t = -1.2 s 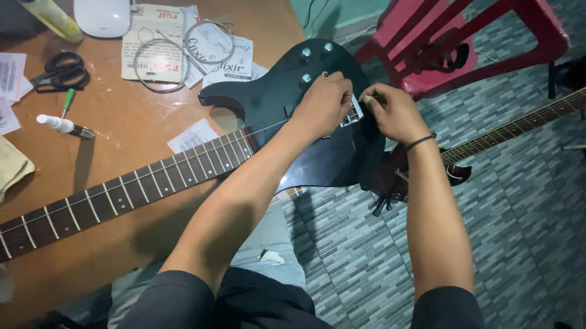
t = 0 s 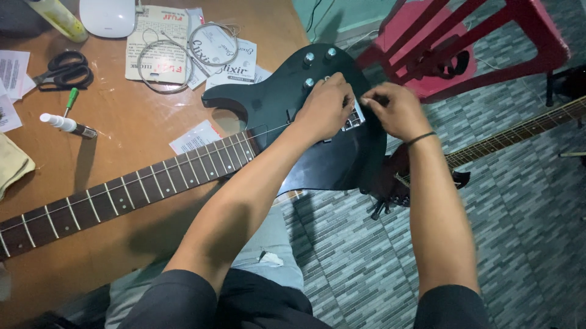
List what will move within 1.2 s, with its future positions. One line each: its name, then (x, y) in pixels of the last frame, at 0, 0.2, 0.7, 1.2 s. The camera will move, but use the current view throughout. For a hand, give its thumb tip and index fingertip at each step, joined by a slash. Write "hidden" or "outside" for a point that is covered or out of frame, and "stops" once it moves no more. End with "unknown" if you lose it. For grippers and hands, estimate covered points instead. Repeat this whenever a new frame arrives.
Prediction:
left hand: (351, 105)/(347, 107) (351, 107)/(347, 108) (347, 99)/(343, 101) (350, 77)/(352, 82)

